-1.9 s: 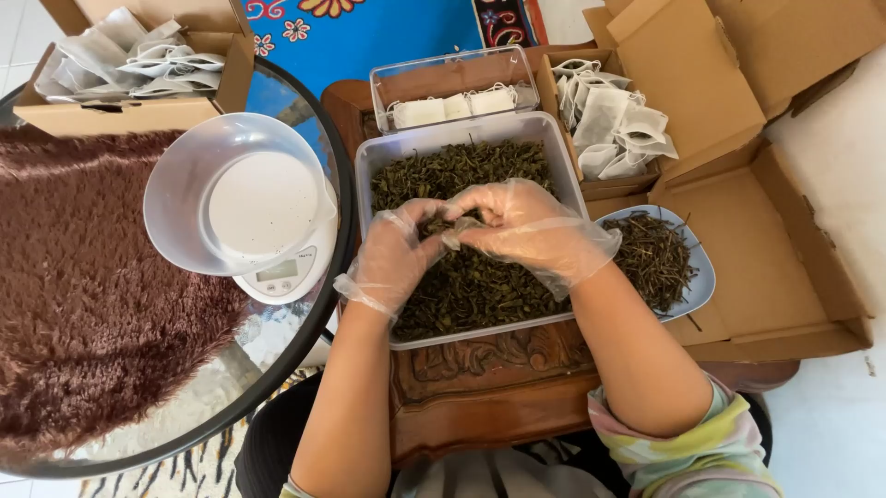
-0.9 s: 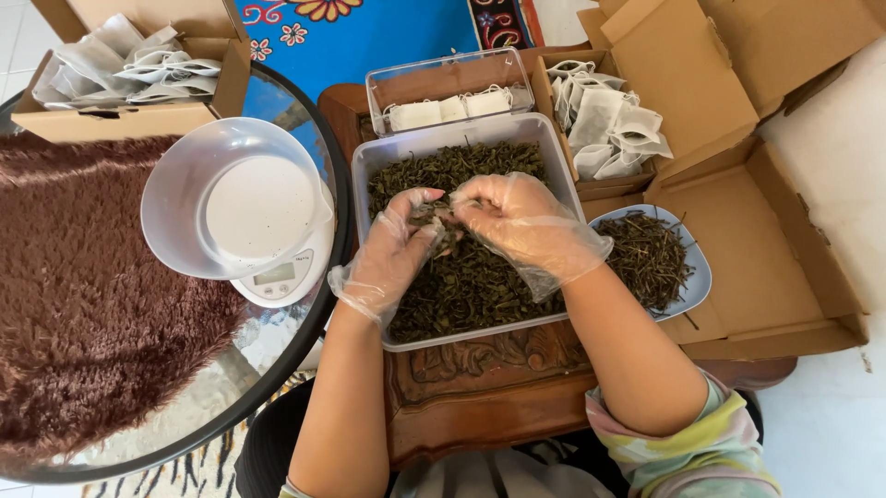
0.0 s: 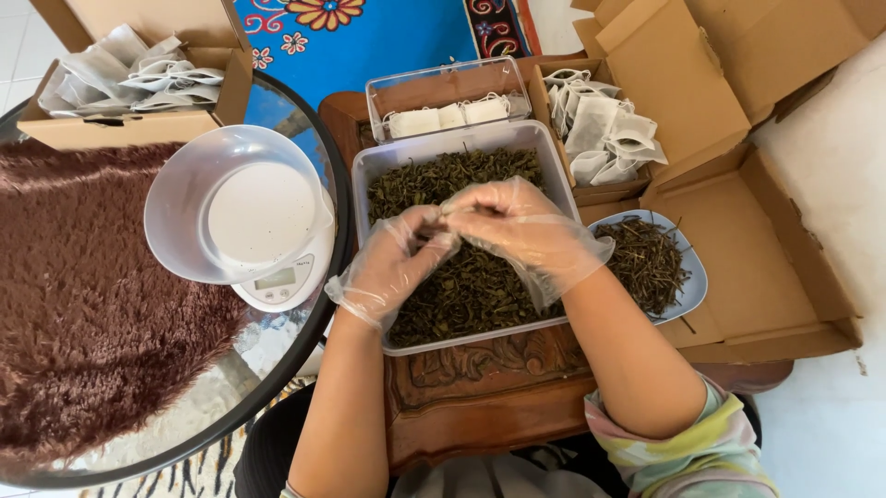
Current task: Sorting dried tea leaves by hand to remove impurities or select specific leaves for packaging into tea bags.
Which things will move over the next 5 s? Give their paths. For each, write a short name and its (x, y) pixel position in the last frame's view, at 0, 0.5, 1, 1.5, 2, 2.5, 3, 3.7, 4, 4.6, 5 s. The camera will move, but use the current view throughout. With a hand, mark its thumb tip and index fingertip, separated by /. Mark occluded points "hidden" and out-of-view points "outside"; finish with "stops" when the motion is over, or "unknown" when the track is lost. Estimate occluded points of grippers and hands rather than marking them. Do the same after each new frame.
small clump of dried tea leaves: (439, 221) (437, 224) (438, 229) (476, 204) hidden hidden hidden hidden hidden hidden hidden
handful of dried tea leaves: hidden hidden hidden hidden hidden hidden hidden (496, 202) (532, 182) hidden hidden
left hand: (451, 247)/(456, 226) (447, 242)/(451, 235) (454, 243)/(455, 248) (482, 273)/(474, 245) (483, 294)/(474, 252) (432, 221)/(437, 229) (412, 207)/(413, 195) (412, 209)/(412, 197) (413, 211)/(411, 196) (418, 216)/(420, 199) (420, 218)/(425, 203)
right hand: (451, 229)/(438, 227) (446, 235)/(430, 227) (449, 237)/(436, 231) (474, 219)/(462, 220) (689, 255)/(661, 235) (523, 276)/(492, 253) (411, 329)/(421, 300) (482, 232)/(481, 187) (540, 193)/(513, 157) (538, 187)/(515, 161) (485, 224)/(490, 201)

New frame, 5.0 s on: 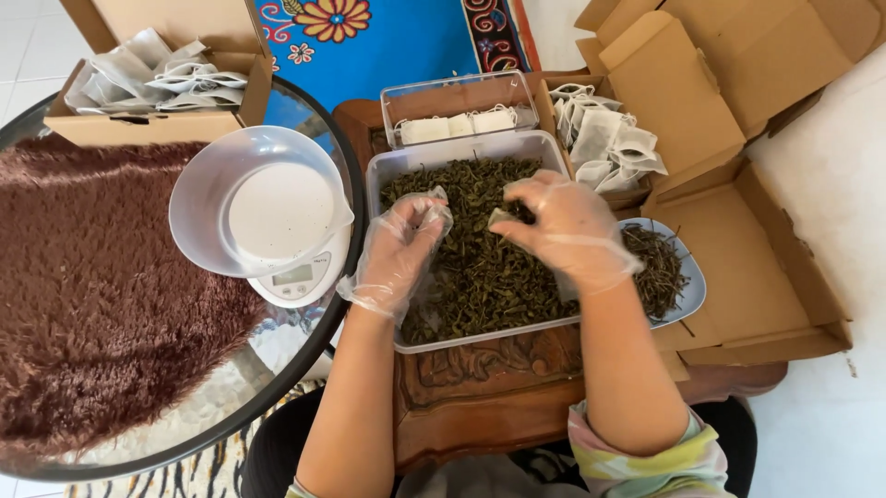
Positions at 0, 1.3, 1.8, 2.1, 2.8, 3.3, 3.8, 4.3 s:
dried tea sprig with stem: hidden (493, 203) (466, 224) (467, 222) (483, 214) (465, 222) (443, 221) (457, 220)
left hand: (438, 217)/(442, 203) (452, 226)/(455, 200) (481, 246)/(473, 214) (463, 232)/(459, 224) (440, 222)/(442, 223) (471, 239)/(462, 226) (449, 227)/(438, 218) (449, 222)/(434, 216)
right hand: (500, 223)/(506, 202) (503, 208)/(491, 185) (478, 223)/(471, 200) (482, 220)/(477, 203) (489, 223)/(486, 197) (476, 237)/(461, 215) (456, 232)/(449, 217) (469, 219)/(465, 209)

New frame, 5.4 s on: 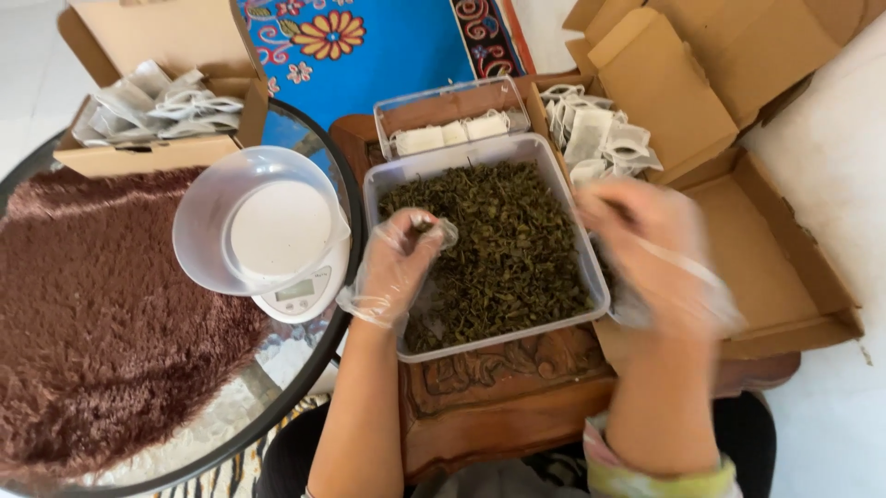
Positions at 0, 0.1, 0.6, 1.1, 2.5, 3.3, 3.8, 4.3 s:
dried tea sprig with stem: (619, 210) (673, 241) hidden hidden hidden hidden hidden hidden
handful of dried tea leaves: hidden hidden hidden hidden hidden hidden (452, 261) (494, 222)
left hand: (438, 231)/(438, 224) (441, 229)/(441, 228) (438, 231)/(439, 225) (424, 220)/(428, 216) (421, 214)/(421, 212) (425, 219)/(422, 215) stops
right hand: (584, 219)/(571, 210) (644, 236)/(637, 233) (665, 240)/(672, 216) (423, 326)/(423, 299) (409, 355)/(407, 290) (425, 314)/(433, 299) (458, 276)/(437, 266) (486, 243)/(482, 213)

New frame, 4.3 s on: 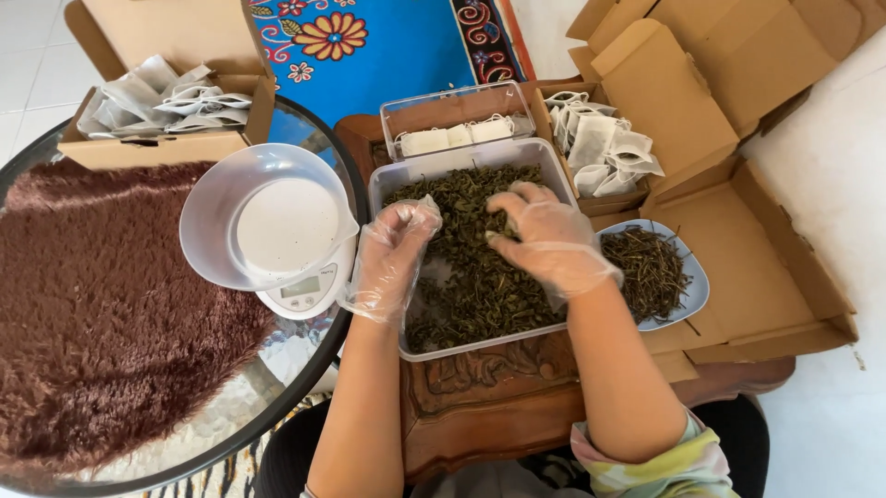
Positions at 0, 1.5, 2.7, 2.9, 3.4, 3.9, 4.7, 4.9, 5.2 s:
left hand: (433, 217)/(429, 220) (432, 219)/(430, 220) (432, 220)/(430, 220) (430, 220)/(430, 220) (430, 221)/(430, 221) (430, 221)/(430, 220) (435, 218)/(436, 219) (482, 260)/(485, 229) (469, 256)/(476, 247)
right hand: (494, 244)/(490, 213) (561, 209)/(537, 183) (536, 220)/(510, 191) (543, 211)/(515, 189) (513, 234)/(501, 211) (518, 202)/(521, 200) (523, 204)/(513, 199) (521, 206)/(505, 195) (530, 186)/(514, 195)

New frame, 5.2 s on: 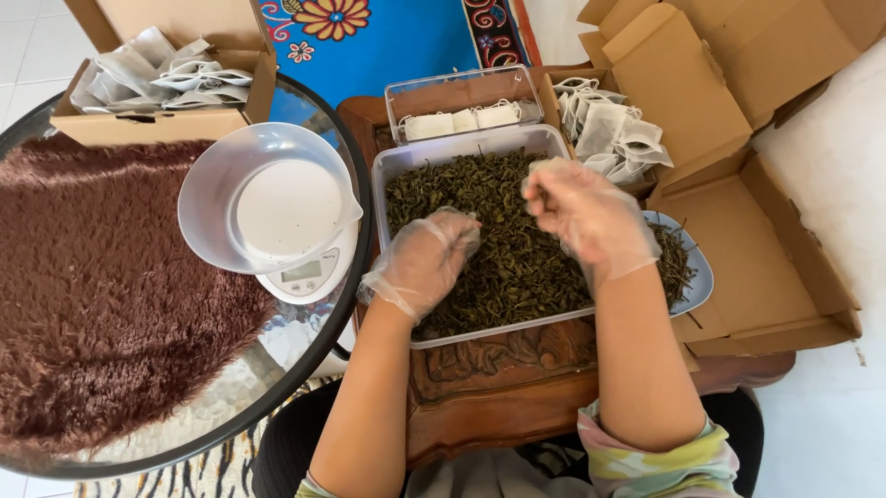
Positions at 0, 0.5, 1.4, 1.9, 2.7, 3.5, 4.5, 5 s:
left hand: (475, 243)/(482, 235) (473, 240)/(477, 248) (487, 275)/(491, 255) (493, 275)/(497, 241) (497, 301)/(473, 282) (462, 222)/(458, 201) (458, 214)/(451, 198) (471, 295)/(468, 228)
right hand: (539, 174)/(523, 182) (504, 230)/(498, 234) (500, 249)/(505, 254) (504, 230)/(500, 236) (668, 208)/(658, 218) (482, 293)/(452, 268) (473, 283)/(463, 233) (514, 202)/(504, 149)

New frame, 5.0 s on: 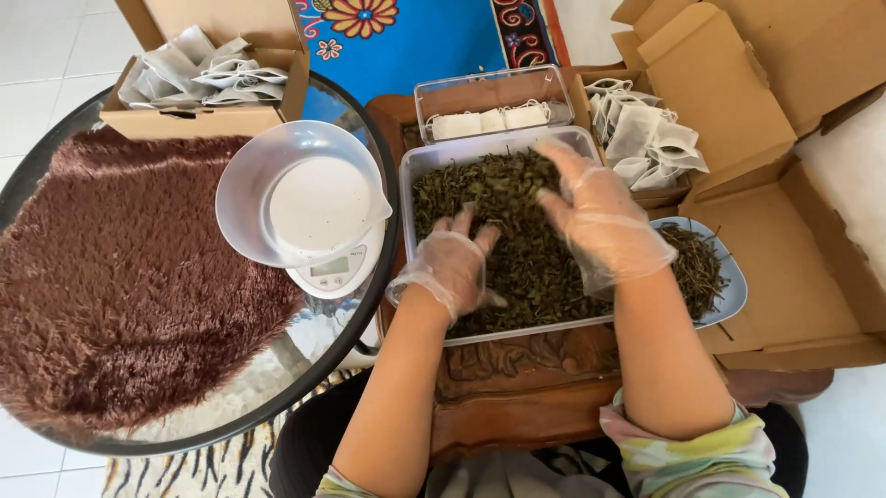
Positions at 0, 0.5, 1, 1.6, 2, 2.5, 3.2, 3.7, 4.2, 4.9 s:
left hand: (496, 297)/(495, 229) (483, 275)/(479, 226) (500, 263)/(484, 226) (512, 275)/(488, 242) (518, 282)/(495, 244) (489, 222)/(486, 207) (481, 222)/(485, 215) (480, 223)/(479, 214) (493, 221)/(491, 220) (495, 223)/(481, 210)
right hand: (544, 205)/(536, 151) (554, 184)/(540, 172) (533, 220)/(538, 222) (509, 217)/(510, 215) (518, 219)/(514, 224) (508, 216)/(504, 208) (510, 221)/(501, 215) (521, 203)/(509, 199) (514, 208)/(499, 200) (506, 220)/(495, 207)

